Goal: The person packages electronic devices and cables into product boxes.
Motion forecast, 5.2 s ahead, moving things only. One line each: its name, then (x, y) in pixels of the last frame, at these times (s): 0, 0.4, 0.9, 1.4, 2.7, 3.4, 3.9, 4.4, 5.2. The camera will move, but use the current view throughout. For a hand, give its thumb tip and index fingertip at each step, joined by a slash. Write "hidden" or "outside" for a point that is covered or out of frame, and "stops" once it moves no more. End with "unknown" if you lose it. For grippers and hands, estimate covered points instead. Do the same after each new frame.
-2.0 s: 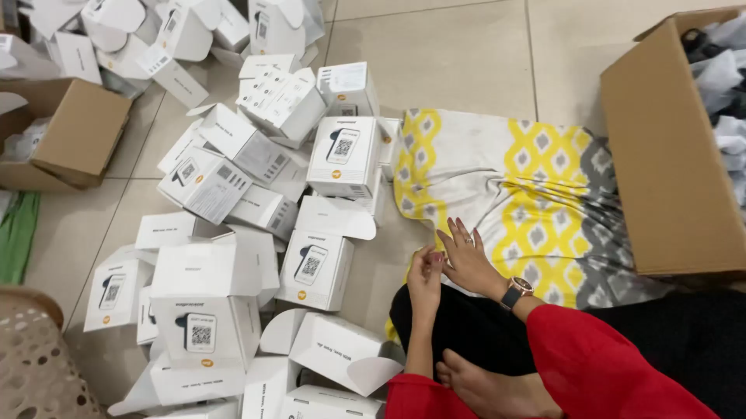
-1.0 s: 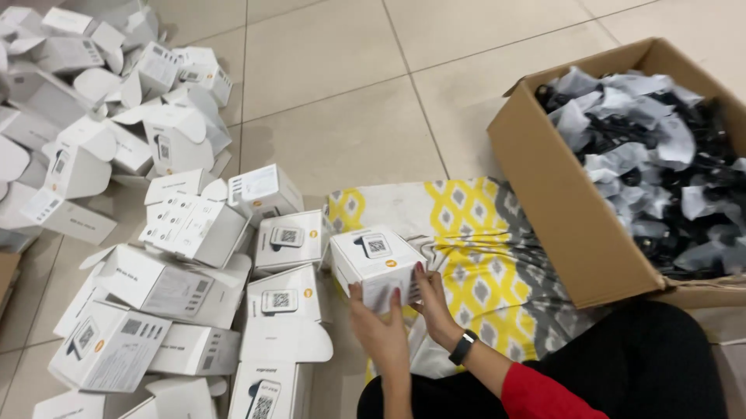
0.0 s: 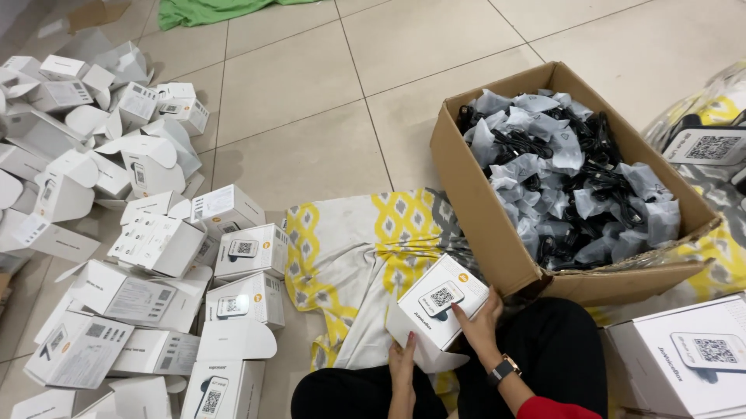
white product box with QR-device picture: (438, 312) (415, 306) (422, 303) (415, 294) (420, 294) (431, 297) (417, 293) stops
left hand: (414, 335)/(406, 331) (415, 347)/(420, 339) (430, 330)/(439, 319) (418, 263)/(395, 251) (422, 315)/(422, 317) (453, 307)/(441, 293) (547, 241)/(531, 247) (552, 240)/(539, 236) (555, 233)/(538, 224)
right hand: (455, 308)/(495, 287) (478, 302)/(474, 289) (444, 327)/(433, 318) (420, 326)/(419, 311) (416, 346)/(422, 342) (422, 352)/(425, 334) (587, 231)/(580, 227) (530, 220)/(538, 216) (616, 208)/(645, 199)

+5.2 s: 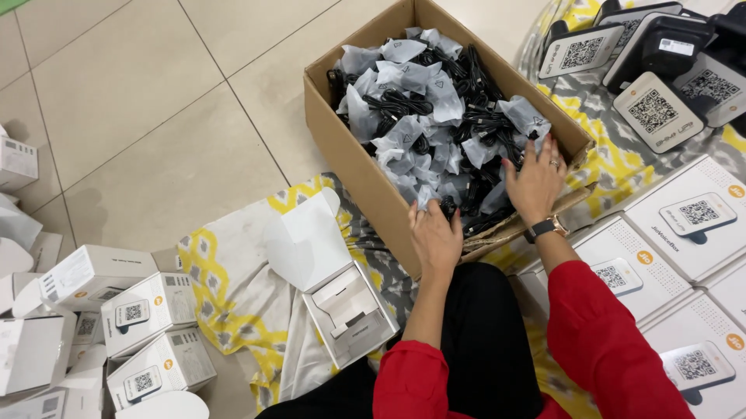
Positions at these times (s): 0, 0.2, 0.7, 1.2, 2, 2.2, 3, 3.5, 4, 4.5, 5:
coiled black cable: (448, 212) (446, 213) (339, 298) (328, 312) (328, 312) (328, 312) (328, 312) (328, 312) (328, 312) hidden hidden
power adapter in translucent bag: (533, 151) (537, 154) (413, 214) (349, 319) (345, 321) (357, 313) (356, 323) (346, 333) (333, 345) (349, 305) (350, 302)
left hand: (456, 209)/(438, 205) (455, 211)/(438, 206) (341, 301)/(326, 290) (343, 341)/(352, 333) (342, 351)/(342, 348) (320, 363)/(325, 358) (376, 364)/(373, 369) (355, 372)/(320, 333) (337, 361)/(302, 337) (353, 313)/(329, 304) (353, 313)/(338, 297)
right hand: (509, 158)/(532, 141) (527, 149)/(550, 132) (435, 205)/(436, 182) (359, 298)/(344, 284) (347, 334)/(334, 335) (356, 327)/(343, 317) (354, 328)/(342, 317) (357, 361)/(352, 312) (343, 367)/(336, 309) (365, 342)/(363, 307) (362, 341)/(360, 297)

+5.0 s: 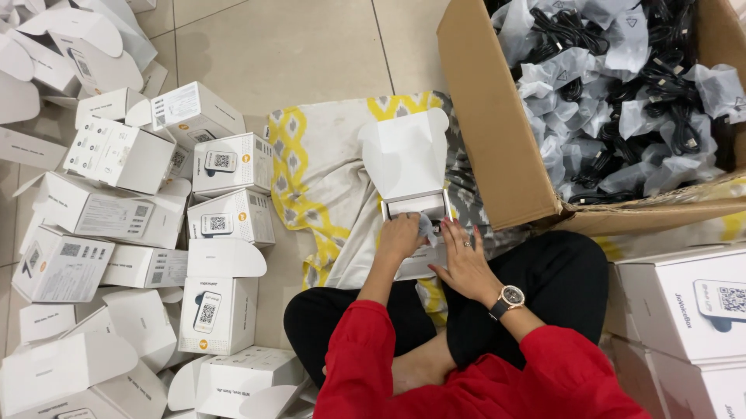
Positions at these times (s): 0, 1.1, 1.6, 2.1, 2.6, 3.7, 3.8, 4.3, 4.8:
left hand: (425, 239)/(415, 219) (429, 239)/(419, 232) (418, 222)/(408, 221) (421, 240)/(417, 212) (391, 169)/(370, 163) (434, 336)/(427, 322) (419, 315)/(419, 310) (420, 260)/(393, 249) (430, 259)/(396, 253)
right hand: (431, 265)/(445, 224) (429, 267)/(455, 219) (427, 272)/(457, 217) (431, 269)/(455, 217) (428, 268)/(456, 216) (455, 328)/(446, 286) (459, 328)/(442, 303) (444, 238)/(458, 232) (449, 238)/(470, 231)

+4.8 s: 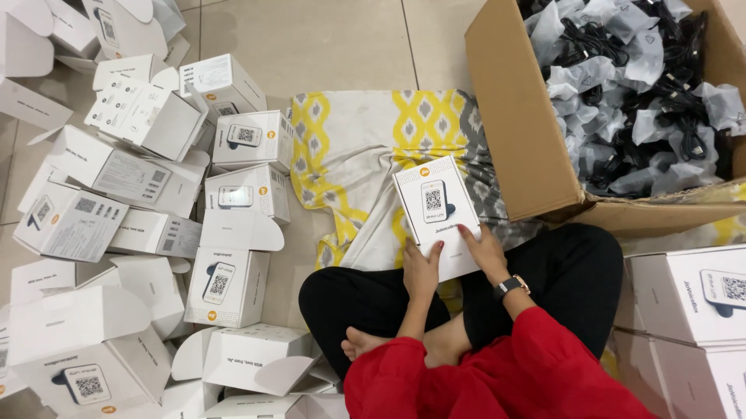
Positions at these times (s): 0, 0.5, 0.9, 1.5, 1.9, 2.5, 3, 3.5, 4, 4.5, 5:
white product box with QR-device picture: (437, 215) (438, 218) (436, 214) (438, 220) (435, 233) outside outside outside outside outside hidden
left hand: (442, 247)/(407, 241) (447, 256)/(410, 245) (437, 248)/(407, 235) (417, 230)/(399, 221) (400, 243)/(402, 241) outside (704, 357)/(694, 304) (699, 348)/(690, 305) (700, 349)/(690, 308) (703, 345)/(697, 307) (649, 353)/(645, 327)
right hand: (460, 230)/(479, 227) (461, 230)/(473, 228) (462, 233)/(477, 222) (452, 231)/(466, 217) (455, 246)/(467, 246) outside outside outside outside outside outside

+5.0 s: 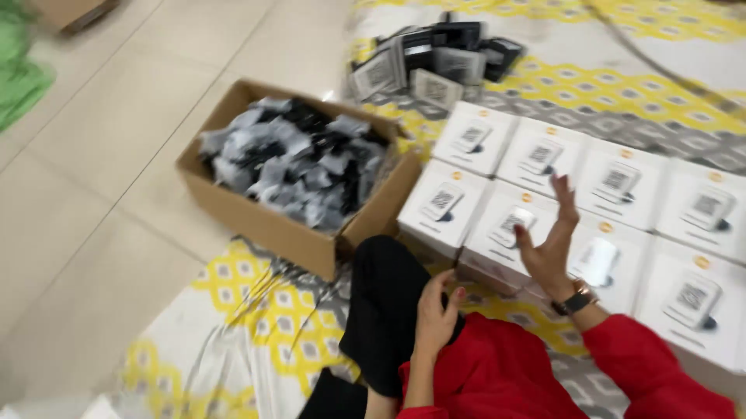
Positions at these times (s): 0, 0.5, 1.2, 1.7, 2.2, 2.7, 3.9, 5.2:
white product box with QR-device picture: outside outside outside outside (221, 386) (315, 303) (298, 347) (308, 337)
left hand: (456, 285)/(446, 269) outside outside outside outside (351, 361)/(348, 358) (315, 374)/(332, 366) (317, 332)/(302, 326)
right hand: (514, 222)/(560, 186) outside outside outside (217, 342)/(231, 339) (323, 301)/(319, 267) (325, 372)/(315, 364) (342, 371)/(328, 354)

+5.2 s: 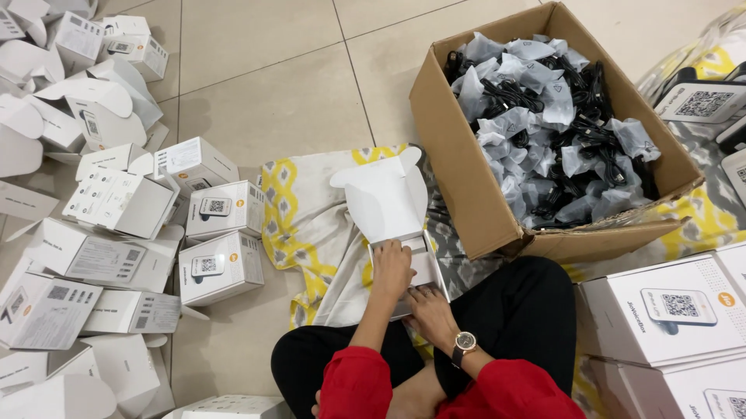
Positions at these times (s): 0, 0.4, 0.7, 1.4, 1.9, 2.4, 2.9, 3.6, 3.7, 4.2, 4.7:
coiled black cable: hidden hidden hidden hidden hidden (497, 144) (422, 239) (384, 263) stops
power adapter in translucent bag: hidden hidden hidden (488, 138) (499, 141) (456, 176) (376, 283) (415, 281) (418, 279) (422, 269) (436, 265)
left hand: (414, 273)/(406, 257) (417, 280)/(414, 277) (439, 263)/(428, 256) (529, 148)/(511, 112) (533, 150)/(517, 135) (472, 167)/(464, 162) (369, 258)/(375, 257) (418, 319)/(399, 284) (417, 315)/(394, 281) (407, 298)/(395, 293) (389, 305)/(385, 301)
right hand: (407, 319)/(407, 297) (404, 315)/(412, 308) (407, 323)/(410, 300) (513, 188)/(528, 168) (524, 185)/(528, 174) (526, 189)/(531, 180) (415, 239)/(417, 233) (425, 267)/(415, 266) (425, 273)/(419, 265) (424, 266)/(409, 259) (429, 267)/(422, 253)

